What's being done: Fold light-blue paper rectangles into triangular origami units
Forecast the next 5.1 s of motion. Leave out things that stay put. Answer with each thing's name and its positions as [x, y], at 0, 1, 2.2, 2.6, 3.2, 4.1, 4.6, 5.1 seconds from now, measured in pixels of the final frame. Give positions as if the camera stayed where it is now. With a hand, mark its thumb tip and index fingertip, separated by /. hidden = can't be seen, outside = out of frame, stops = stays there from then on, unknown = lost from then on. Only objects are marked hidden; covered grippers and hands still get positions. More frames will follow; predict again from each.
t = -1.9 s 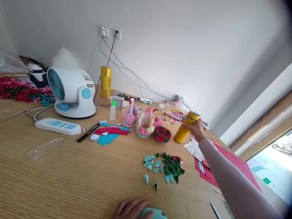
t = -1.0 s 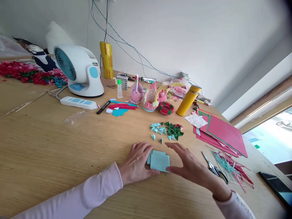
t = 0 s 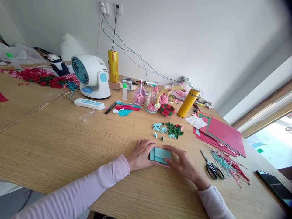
light-blue paper rectangle: [162, 153] [162, 148] [161, 145] [148, 139] [149, 141] [155, 145] [150, 143] [150, 143]
left hand: [160, 166]/[159, 148] [160, 145]/[155, 150] [157, 145]/[154, 148] [146, 140]/[147, 139] [147, 141]/[148, 139] [153, 142]/[152, 147] [148, 143]/[149, 142] [148, 142]/[149, 142]
right hand: [166, 160]/[163, 148] [167, 147]/[166, 152] [166, 145]/[163, 145] [155, 141]/[151, 139] [155, 143]/[151, 138] [159, 144]/[158, 147] [155, 144]/[151, 143] [156, 143]/[153, 143]

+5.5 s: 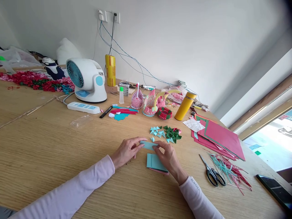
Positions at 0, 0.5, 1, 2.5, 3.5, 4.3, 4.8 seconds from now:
light-blue paper rectangle: [149, 145] [150, 145] [156, 149] [156, 154] [155, 150] [155, 152] [155, 153]
left hand: [144, 145]/[147, 142] [145, 145]/[144, 145] [153, 147]/[146, 154] [152, 152]/[154, 154] [158, 153]/[158, 150] [158, 154]/[158, 164] [158, 157]/[156, 165]
right hand: [154, 147]/[151, 146] [155, 146]/[153, 147] [161, 149]/[159, 154] [163, 153]/[163, 156] [162, 151]/[161, 151] [160, 153]/[161, 147] [159, 153]/[161, 161]

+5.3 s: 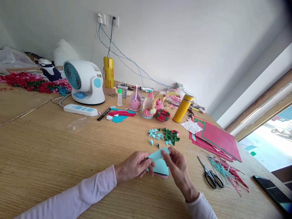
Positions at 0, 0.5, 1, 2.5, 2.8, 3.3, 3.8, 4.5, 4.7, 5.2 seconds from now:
light-blue paper rectangle: [158, 155] [157, 156] [156, 152] [150, 158] [150, 159] [152, 152] [159, 151] [152, 153] [152, 152] [151, 149]
left hand: [155, 161]/[152, 169] [157, 162]/[153, 172] [155, 160]/[153, 167] [152, 156]/[150, 162] [152, 158]/[148, 163] [149, 152]/[144, 157] [145, 151]/[146, 151] [150, 151]/[144, 154] [149, 151]/[146, 155] [146, 147]/[140, 158]
right hand: [164, 152]/[166, 161] [155, 158]/[157, 166] [181, 146]/[178, 150] [160, 154]/[157, 155] [159, 156]/[157, 153] [164, 152]/[163, 150] [168, 149]/[166, 149] [161, 153]/[158, 157] [161, 153]/[158, 158] [163, 152]/[161, 157]

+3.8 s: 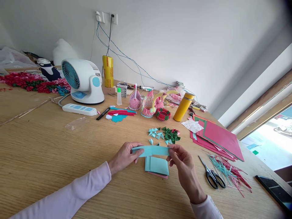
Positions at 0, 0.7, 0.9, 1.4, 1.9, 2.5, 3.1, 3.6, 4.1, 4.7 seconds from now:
light-blue paper rectangle: [158, 150] [152, 153] [151, 151] [151, 149] [151, 162] [151, 164] [151, 163] [149, 156] stops
left hand: [144, 151]/[146, 151] [149, 151]/[143, 154] [148, 150]/[145, 155] [146, 147]/[139, 158] [151, 159]/[147, 163] [151, 161]/[148, 164] [151, 160]/[149, 161] [150, 155]/[148, 163] stops
right hand: [168, 149]/[166, 148] [160, 153]/[158, 156] [160, 153]/[157, 157] [163, 152]/[161, 157] [157, 158]/[156, 164] [155, 160]/[155, 165] [155, 159]/[155, 164] [156, 157]/[157, 148] [152, 164]/[150, 146] [155, 160]/[152, 150]

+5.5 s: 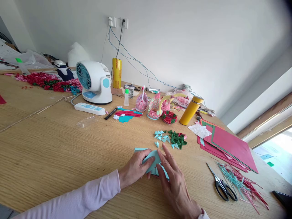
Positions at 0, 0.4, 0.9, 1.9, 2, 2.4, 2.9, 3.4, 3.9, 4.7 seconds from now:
light-blue paper rectangle: [153, 159] [152, 162] [151, 167] [152, 169] [152, 169] [153, 164] [167, 154] [160, 161] [159, 155] [160, 158]
light-blue paper rectangle: hidden hidden hidden hidden hidden [148, 164] [151, 150] [147, 145] stops
left hand: [157, 157]/[156, 164] [157, 163]/[157, 161] [158, 176]/[159, 165] [158, 179]/[161, 165] [158, 179]/[161, 165] [158, 172]/[158, 164] [148, 151]/[146, 152] [162, 166]/[161, 159] [161, 158]/[157, 159] [164, 163]/[161, 168]
right hand: [161, 167]/[157, 150] [161, 166]/[156, 163] [156, 170]/[157, 176] [158, 171]/[158, 180] [159, 171]/[159, 181] [163, 169]/[161, 174] [177, 159]/[174, 163] [168, 164]/[166, 168] [162, 161]/[162, 167] [165, 157]/[166, 163]

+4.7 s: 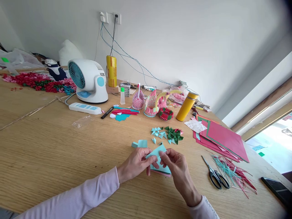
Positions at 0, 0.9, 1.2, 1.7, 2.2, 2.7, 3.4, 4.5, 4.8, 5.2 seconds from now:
light-blue paper rectangle: [156, 153] [160, 147] [159, 150] [158, 156] [156, 153] [158, 150] [159, 151] stops
left hand: [160, 158]/[158, 163] [162, 150]/[159, 153] [161, 150]/[158, 150] [159, 150]/[158, 151] [156, 150]/[157, 150] [161, 152]/[160, 149] [161, 151]/[159, 153] [157, 145]/[159, 155] [159, 148]/[159, 154] [161, 155]/[159, 155]
right hand: [161, 151]/[162, 158] [161, 150]/[161, 153] [162, 151]/[161, 151] [162, 153]/[161, 155] [161, 155]/[159, 153] [162, 152]/[161, 153] [161, 153]/[160, 155] [163, 152]/[159, 152] [164, 152]/[159, 149] [164, 151]/[160, 152]

